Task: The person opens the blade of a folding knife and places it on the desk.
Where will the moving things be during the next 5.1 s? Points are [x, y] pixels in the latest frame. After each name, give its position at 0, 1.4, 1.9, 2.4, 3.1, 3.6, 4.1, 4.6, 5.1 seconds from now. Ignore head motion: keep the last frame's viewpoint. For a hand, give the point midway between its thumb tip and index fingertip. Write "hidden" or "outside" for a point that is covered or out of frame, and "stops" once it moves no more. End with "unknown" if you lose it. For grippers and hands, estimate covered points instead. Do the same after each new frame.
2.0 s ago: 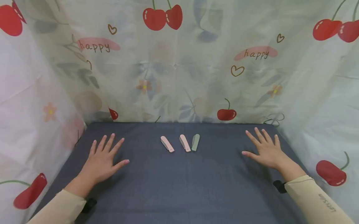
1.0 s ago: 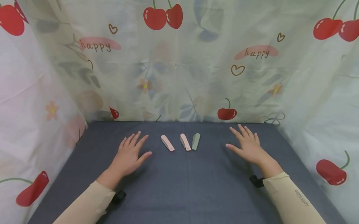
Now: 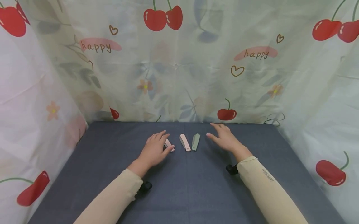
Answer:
green folding knife: [196, 142] [195, 142] [195, 142] [195, 141] [193, 148] [191, 156] [191, 160] [193, 161] [194, 160]
left hand: [172, 139] [191, 144] [194, 145] [192, 144] [191, 147] [190, 148] [189, 150] stops
right hand: [208, 128] [197, 134] [197, 134] [196, 133] [195, 137] [194, 142] [192, 146] [195, 147] [196, 147]

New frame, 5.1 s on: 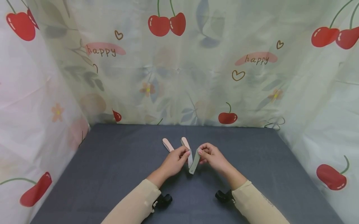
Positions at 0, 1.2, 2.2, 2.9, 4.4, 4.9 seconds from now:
green folding knife: [195, 162] [194, 158] [195, 162] [197, 162] [199, 151] [200, 156]
left hand: [190, 153] [179, 146] [179, 153] [178, 154] [178, 150] [178, 155]
right hand: [198, 149] [205, 150] [201, 151] [205, 154] [210, 148] [210, 154]

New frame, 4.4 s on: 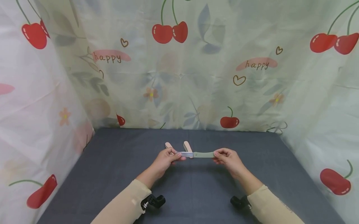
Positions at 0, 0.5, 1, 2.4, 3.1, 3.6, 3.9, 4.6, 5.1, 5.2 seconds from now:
green folding knife: [201, 155] [200, 158] [205, 162] [210, 168] [210, 168] [207, 168] stops
left hand: [181, 153] [180, 159] [183, 160] [186, 142] [187, 148] [187, 151] stops
right hand: [212, 152] [212, 158] [217, 160] [224, 167] [225, 164] [225, 161] [216, 153] [201, 146] [196, 143] [195, 143]

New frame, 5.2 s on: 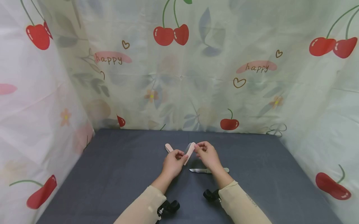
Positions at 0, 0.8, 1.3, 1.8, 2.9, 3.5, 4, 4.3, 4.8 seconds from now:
pink folding knife: [189, 153] [187, 160] [187, 165] [190, 162] [190, 161] [189, 166] [189, 162] [190, 157] [190, 153]
left hand: [186, 153] [186, 155] [184, 153] [180, 152] [171, 153] [171, 156] [169, 154] stops
right hand: [195, 144] [189, 148] [188, 151] [194, 150] [199, 153] [196, 158] [198, 156] [200, 153] [200, 150]

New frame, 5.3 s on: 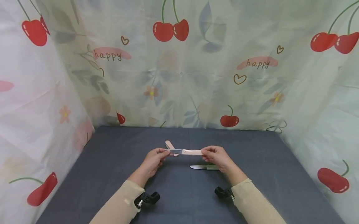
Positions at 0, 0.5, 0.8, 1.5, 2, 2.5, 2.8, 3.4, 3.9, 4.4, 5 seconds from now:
pink folding knife: [190, 152] [190, 155] [191, 155] [192, 158] stops
pink folding knife: [171, 146] [171, 146] [171, 146] [172, 148] [172, 149] [169, 147] [169, 145] [171, 145] [175, 146] [180, 152] [185, 155]
left hand: [170, 150] [170, 153] [170, 153] [167, 142] [170, 142] [169, 143] [169, 144] [171, 143] [174, 146] [180, 148] [184, 149]
right hand: [200, 150] [202, 153] [203, 153] [202, 155] [204, 158] [206, 157] [206, 154] [201, 149] [192, 146] [185, 144] [186, 142]

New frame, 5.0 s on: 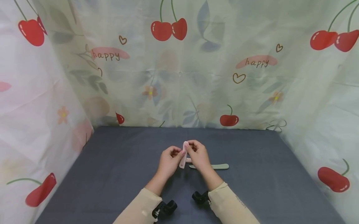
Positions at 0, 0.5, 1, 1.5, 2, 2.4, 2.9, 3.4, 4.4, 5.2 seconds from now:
pink folding knife: [184, 155] [184, 158] [186, 159] [187, 159] [189, 159] [189, 163] [188, 172] [188, 163] [183, 150] [175, 158]
left hand: [184, 149] [182, 151] [181, 152] [177, 152] [174, 153] [174, 156] [172, 160] [169, 155] [163, 148] [154, 153]
right hand: [185, 142] [184, 145] [187, 146] [192, 148] [196, 149] [195, 152] [195, 161] [197, 155] [196, 148] [187, 156]

